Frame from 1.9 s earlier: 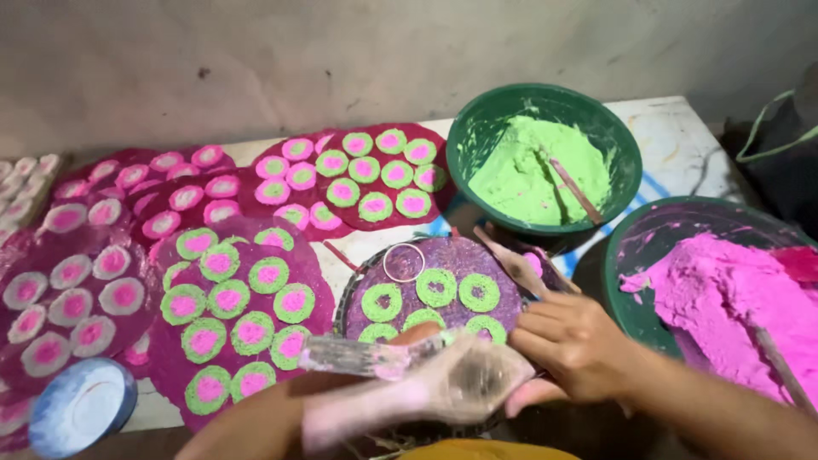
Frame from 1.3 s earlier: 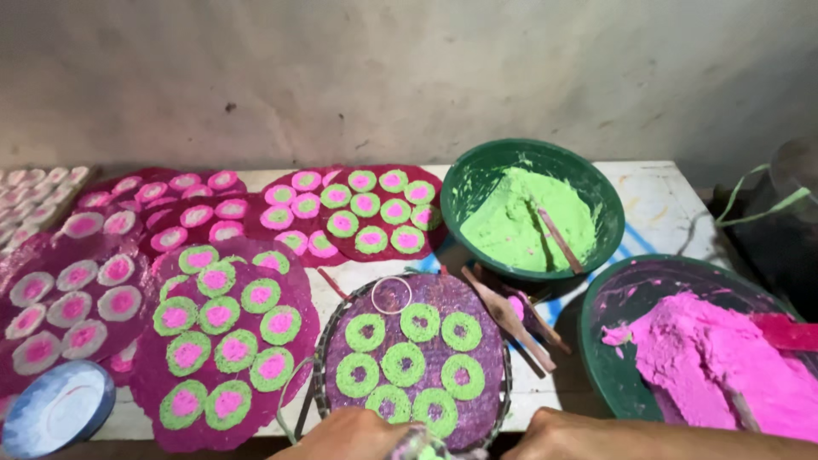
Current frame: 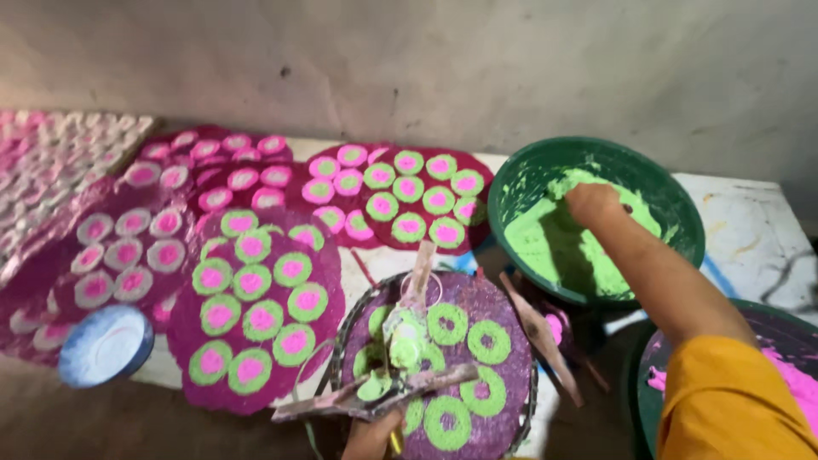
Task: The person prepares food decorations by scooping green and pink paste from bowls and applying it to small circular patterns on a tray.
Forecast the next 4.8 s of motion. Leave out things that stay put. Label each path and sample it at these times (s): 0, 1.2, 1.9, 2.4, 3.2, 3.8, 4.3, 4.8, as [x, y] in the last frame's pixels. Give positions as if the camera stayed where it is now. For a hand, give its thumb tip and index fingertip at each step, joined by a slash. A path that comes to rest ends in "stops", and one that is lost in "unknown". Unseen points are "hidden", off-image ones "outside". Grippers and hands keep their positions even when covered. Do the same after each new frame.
wooden dough press with brass nozzle (green dough): [396, 371] [390, 321] [358, 292] [387, 315] [464, 342] [405, 434] [497, 387] [573, 458]
wooden spatula with green paste: [569, 198] [526, 321] [453, 319] [527, 317] [630, 234] stops
left hand: [403, 406]/[405, 403] [387, 326]/[394, 323] [367, 297]/[348, 249] [399, 324]/[391, 291] [430, 390]/[457, 361] [417, 443]/[430, 431] [420, 370]/[452, 346] [401, 268]/[401, 271]
right hand: [579, 205]/[580, 206] [452, 375]/[412, 346] [423, 363]/[417, 326] [433, 354]/[421, 332] [514, 303]/[519, 240] outside/[400, 413] outside/[511, 428] outside

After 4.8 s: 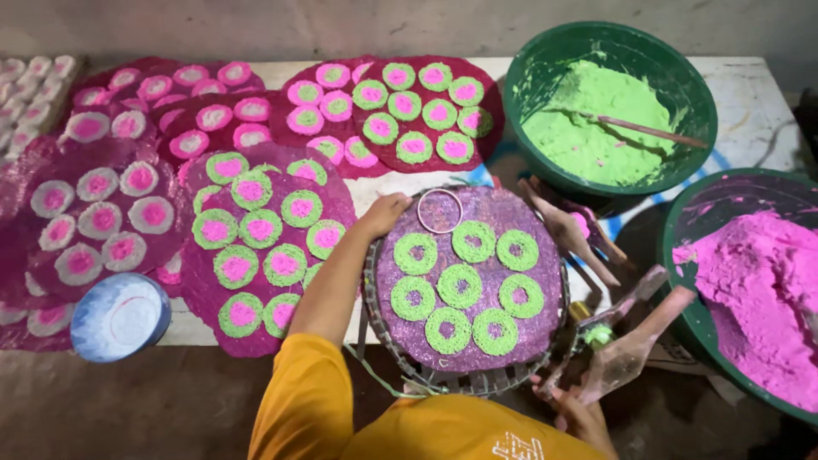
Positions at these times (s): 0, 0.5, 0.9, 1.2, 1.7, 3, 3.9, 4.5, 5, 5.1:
wooden dough press with brass nozzle (green dough): [607, 342] [630, 307] [563, 239] [473, 309] [544, 279] [410, 298] [434, 297] [589, 292] [639, 304] [644, 312]
thin white ring mold: [438, 211] [438, 211] [438, 211] [438, 211] [438, 211] [438, 211] [438, 211] [403, 305] [401, 249] [398, 252]
round woven tray with purple mat: [465, 284] [433, 266] [454, 267] [464, 258] [463, 293] [482, 290] stops
left hand: [412, 198]/[411, 202] [330, 270]/[331, 267] [361, 287]/[366, 283] [365, 268]/[369, 263] [402, 340]/[379, 329] [313, 283]/[332, 276] [346, 271]/[368, 264] [417, 331]/[381, 264] [435, 282]/[425, 236] [475, 338]/[471, 308]
right hand: [557, 393]/[568, 358] [581, 358]/[595, 320] [547, 314]/[539, 282] [487, 393]/[467, 371] [556, 361]/[541, 325] [442, 294]/[480, 327] [480, 291]/[512, 324] [635, 331]/[573, 323] [687, 360]/[612, 346] [690, 370]/[616, 350]

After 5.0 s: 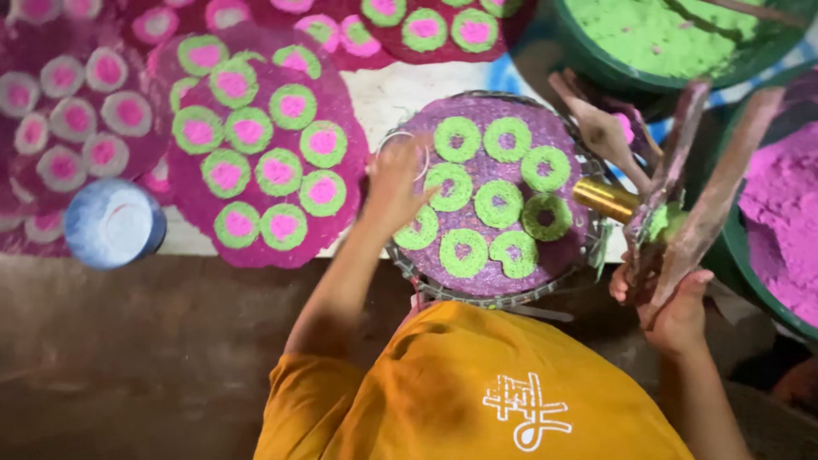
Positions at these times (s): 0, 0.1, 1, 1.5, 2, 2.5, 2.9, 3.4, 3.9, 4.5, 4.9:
wooden dough press with brass nozzle (green dough): [671, 217] [675, 226] [735, 269] outside [769, 246] [723, 276] [682, 309] [566, 264] [541, 259] [531, 252] [684, 253]
thin white ring mold: [404, 156] [402, 159] [402, 159] [402, 159] [413, 157] [527, 265] [527, 261] [525, 273] stops
green dough ring: [514, 253] [514, 253] [534, 264] outside hidden hidden hidden hidden hidden hidden hidden
left hand: [441, 192]/[430, 139] [482, 251]/[480, 220] [528, 279]/[538, 250] [672, 29]/outside [391, 153]/[382, 152] [519, 245]/[508, 239] [515, 247]/[509, 232] [462, 179]/[492, 200] [451, 193]/[466, 210] [452, 182]/[462, 202] [529, 285]/[511, 216]
right hand: [716, 279]/[631, 261] [717, 289]/[635, 266] [772, 337]/[688, 298] outside/[758, 309] [809, 313]/[707, 276] [760, 355]/[669, 306] [711, 379]/[640, 344] [615, 267]/[622, 315] [580, 266]/[600, 302] [573, 263]/[581, 279] [746, 294]/[698, 317]

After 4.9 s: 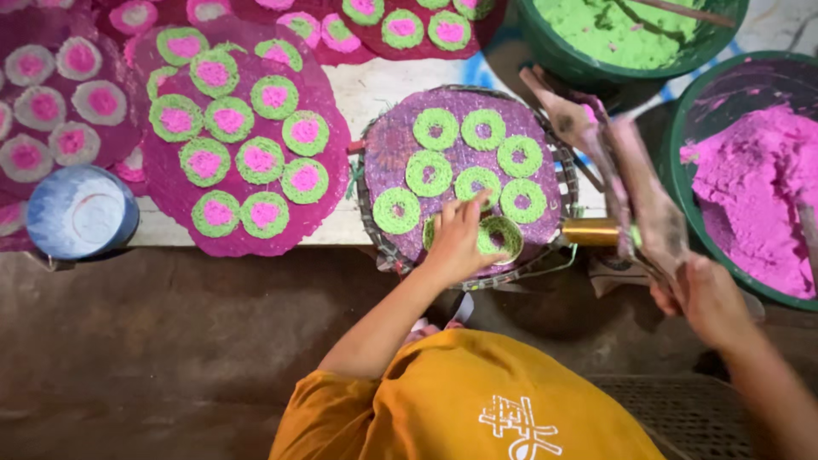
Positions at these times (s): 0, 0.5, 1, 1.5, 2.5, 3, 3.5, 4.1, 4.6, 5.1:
wooden dough press with brass nozzle (green dough): [643, 224] [689, 249] [678, 225] [513, 226] [421, 225] [263, 218] [262, 216] [355, 171] [354, 204] [372, 108]
thin white ring mold: [498, 240] [509, 236] [398, 140] [405, 134] [405, 134] [389, 147] [381, 142] [392, 144] stops
wooden spatula with green paste: [677, 9] [677, 9] [677, 9] [677, 9] [677, 9] [677, 9] [677, 9] outside outside [603, 14]
left hand: [504, 260]/[486, 194] [507, 266]/[517, 190] [408, 175]/[387, 87] [562, 259]/[567, 253] [383, 276]/[422, 249] [297, 241]/[304, 228] [294, 245]/[296, 233] [372, 204]/[383, 198] [375, 236]/[379, 229] [400, 128]/[381, 107]
right hand: [698, 255]/[658, 283] [724, 298]/[658, 293] [715, 270]/[655, 262] [588, 272]/[604, 209] [531, 165]/[531, 142] [389, 186]/[394, 122] [384, 174]/[390, 100] [660, 5]/outside outside [620, 18]/[612, 10]

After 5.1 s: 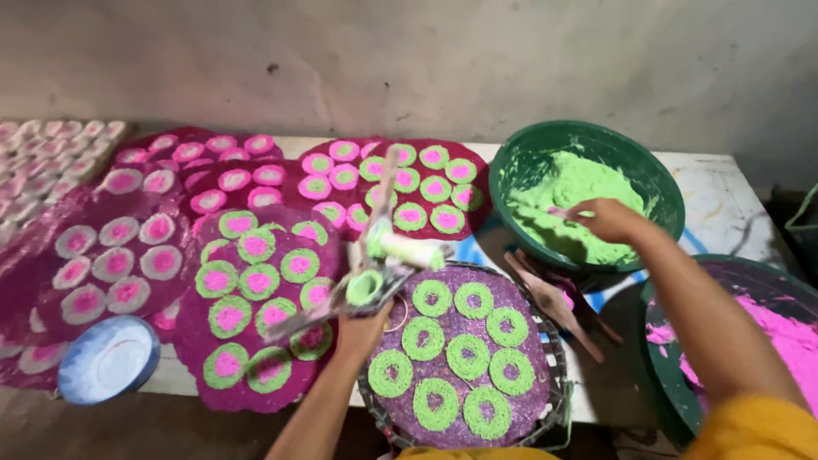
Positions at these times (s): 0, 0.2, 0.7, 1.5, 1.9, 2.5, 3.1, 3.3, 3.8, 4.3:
wooden dough press with brass nozzle (green dough): [371, 275] [390, 236] [443, 274] [381, 256] [406, 275] [478, 278] [410, 351] [400, 389] [394, 389] [480, 309]
wooden spatula with green paste: [562, 213] [592, 211] [564, 270] [476, 302] [543, 290] [627, 213] stops
left hand: [391, 292]/[379, 273] [405, 246]/[390, 220] [444, 305]/[437, 257] [373, 263]/[353, 229] [395, 286]/[393, 252] [456, 332]/[471, 321] [420, 363]/[421, 351] [417, 398]/[422, 391] [406, 428]/[414, 389] [405, 321]/[402, 278]
right hand: [574, 219]/[568, 212] [640, 230]/[622, 221] [521, 306]/[484, 281] [482, 332]/[469, 305] [510, 317]/[474, 297] [534, 252]/[530, 182] [456, 357]/[437, 318] [440, 402]/[413, 350] [417, 411]/[392, 351] [493, 380]/[485, 341]

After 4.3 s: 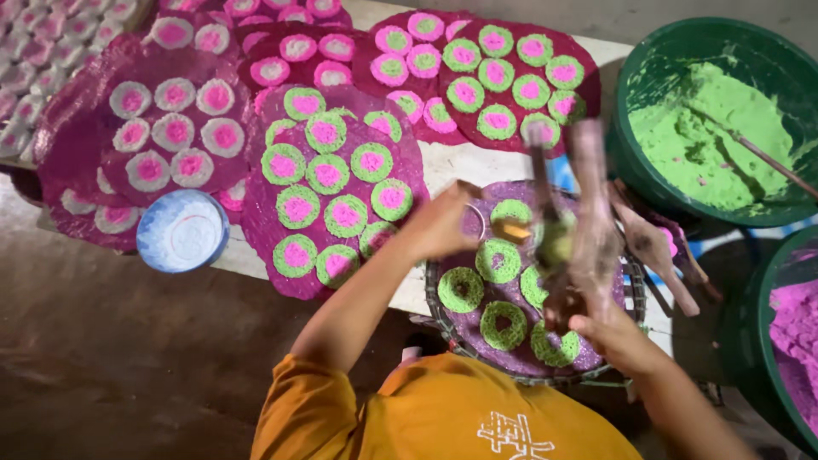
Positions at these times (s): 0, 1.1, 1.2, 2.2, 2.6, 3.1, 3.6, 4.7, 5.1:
wooden dough press with brass nozzle (green dough): [569, 243] [512, 234] [511, 220] [486, 199] [494, 222] [652, 264] outside [759, 222] [762, 211]
thin white ring mold: [463, 225] [461, 228] [461, 228] [461, 228] [461, 228] [463, 229] [424, 242] [404, 279] [446, 175]
left hand: [481, 245]/[482, 198] [420, 157]/[451, 154] [417, 148]/[437, 153] [406, 136]/[420, 150] [434, 156]/[451, 162] [459, 261]/[463, 187] [418, 279]/[397, 202] [415, 301]/[383, 244] [462, 181]/[430, 136]
right hand: [578, 321]/[564, 275] [562, 242]/[541, 281] [557, 222]/[551, 268] [513, 213]/[521, 226] [546, 236]/[556, 277] [692, 324]/[617, 301] [816, 345]/[756, 314] [730, 262]/[752, 247] [638, 279]/[689, 243]

